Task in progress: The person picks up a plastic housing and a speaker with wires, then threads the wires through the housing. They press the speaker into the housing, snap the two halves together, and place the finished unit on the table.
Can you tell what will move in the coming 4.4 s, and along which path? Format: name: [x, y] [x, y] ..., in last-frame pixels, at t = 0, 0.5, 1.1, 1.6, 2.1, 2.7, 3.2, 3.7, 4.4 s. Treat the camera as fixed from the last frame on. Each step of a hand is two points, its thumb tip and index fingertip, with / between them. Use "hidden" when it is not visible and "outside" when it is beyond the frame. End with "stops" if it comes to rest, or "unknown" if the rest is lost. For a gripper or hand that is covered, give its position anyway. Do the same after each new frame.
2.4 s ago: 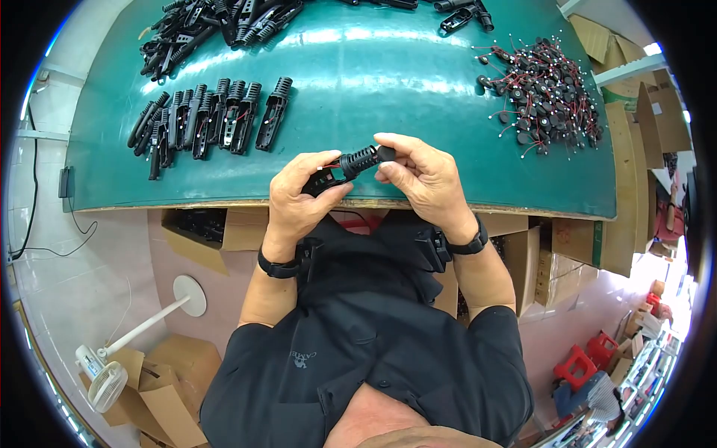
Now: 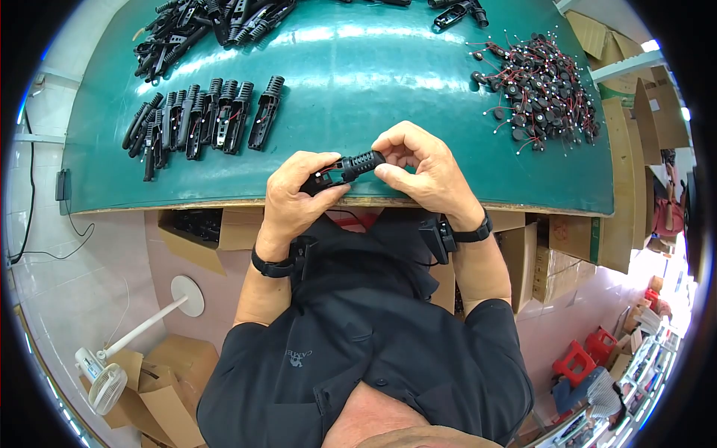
black ribbed plastic housing: [341, 171] [340, 172] [339, 172] [337, 168] [331, 170] [331, 168] [330, 168] [331, 169] [332, 158]
left hand: [344, 187]/[338, 155] [343, 188]/[337, 155] [342, 188]/[337, 155] [342, 186]/[334, 152] [337, 186]/[328, 154] [339, 188]/[327, 154] [340, 189]/[325, 157] [337, 189]/[323, 159] [329, 181]/[309, 148]
right hand: [381, 172]/[377, 151] [378, 175]/[378, 151] [379, 174]/[376, 154] [354, 192]/[361, 116] [334, 205]/[356, 111] [325, 205]/[359, 104] [327, 197]/[357, 106] [321, 196]/[345, 106] [339, 156]/[341, 120]

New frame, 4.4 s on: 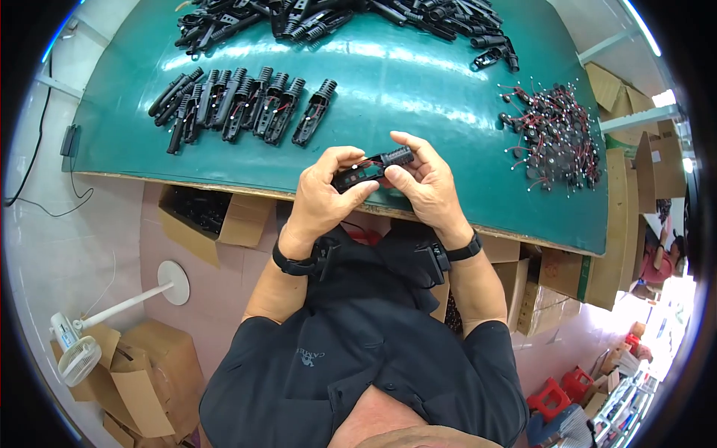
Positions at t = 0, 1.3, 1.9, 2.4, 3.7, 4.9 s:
black ribbed plastic housing: [373, 168] [327, 115] stops
black ribbed plastic housing: [490, 57] [490, 56] [389, 149] [374, 151] [376, 150] [393, 184]
round black wired speaker: hidden hidden hidden hidden [569, 132] [486, 175]
left hand: [373, 187]/[360, 153] [340, 167]/[330, 140] [370, 151]/[372, 131] [362, 147]/[368, 128] [386, 171]/[374, 134] [386, 202]/[389, 167]
right hand: [389, 166]/[392, 134] [472, 67]/[478, 64] [402, 198]/[402, 188] [520, 117]/[521, 108] [569, 132]/[573, 127] [479, 186]/[481, 161]

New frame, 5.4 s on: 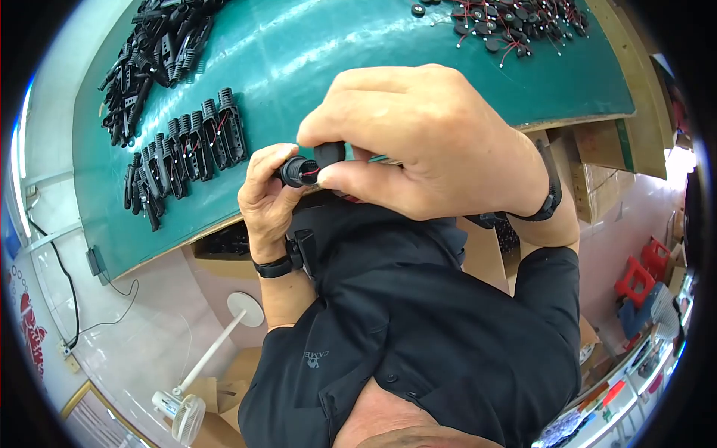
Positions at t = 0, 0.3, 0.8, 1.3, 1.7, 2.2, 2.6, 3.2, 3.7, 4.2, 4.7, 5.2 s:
round black wired speaker: [329, 153] [317, 167] [333, 155] [323, 159] [320, 159] [321, 140] [336, 129] [326, 127] [326, 127] hidden hidden hidden
right hand: [342, 170]/[319, 141] [332, 185]/[313, 154] [342, 177]/[328, 145] [333, 176]/[322, 148] [322, 178]/[342, 154] [325, 158]/[307, 132] [336, 146]/[322, 120] [328, 139]/[315, 121] [331, 134]/[317, 113] [321, 158]/[308, 105] [311, 172]/[306, 92] [294, 190]/[296, 87]

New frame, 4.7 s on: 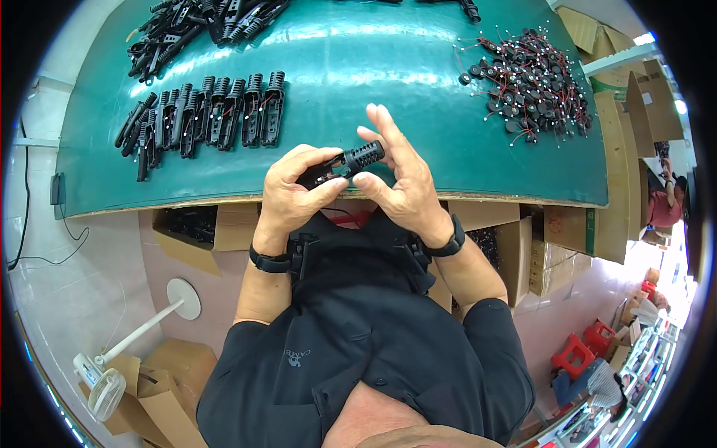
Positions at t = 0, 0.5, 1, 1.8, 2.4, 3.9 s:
black ribbed plastic housing: [341, 166] [337, 165] [335, 165] [314, 162] [107, 146] [92, 144]
left hand: [342, 183]/[336, 150] [341, 183]/[334, 152] [341, 183]/[334, 153] [321, 172]/[304, 147] [113, 149]/[104, 148] [157, 179]/[143, 170]
right hand: [354, 180]/[376, 111] [335, 189]/[365, 103] [336, 188]/[366, 104] [340, 163]/[359, 109] [332, 176]/[328, 141] [241, 45]/[222, 33]

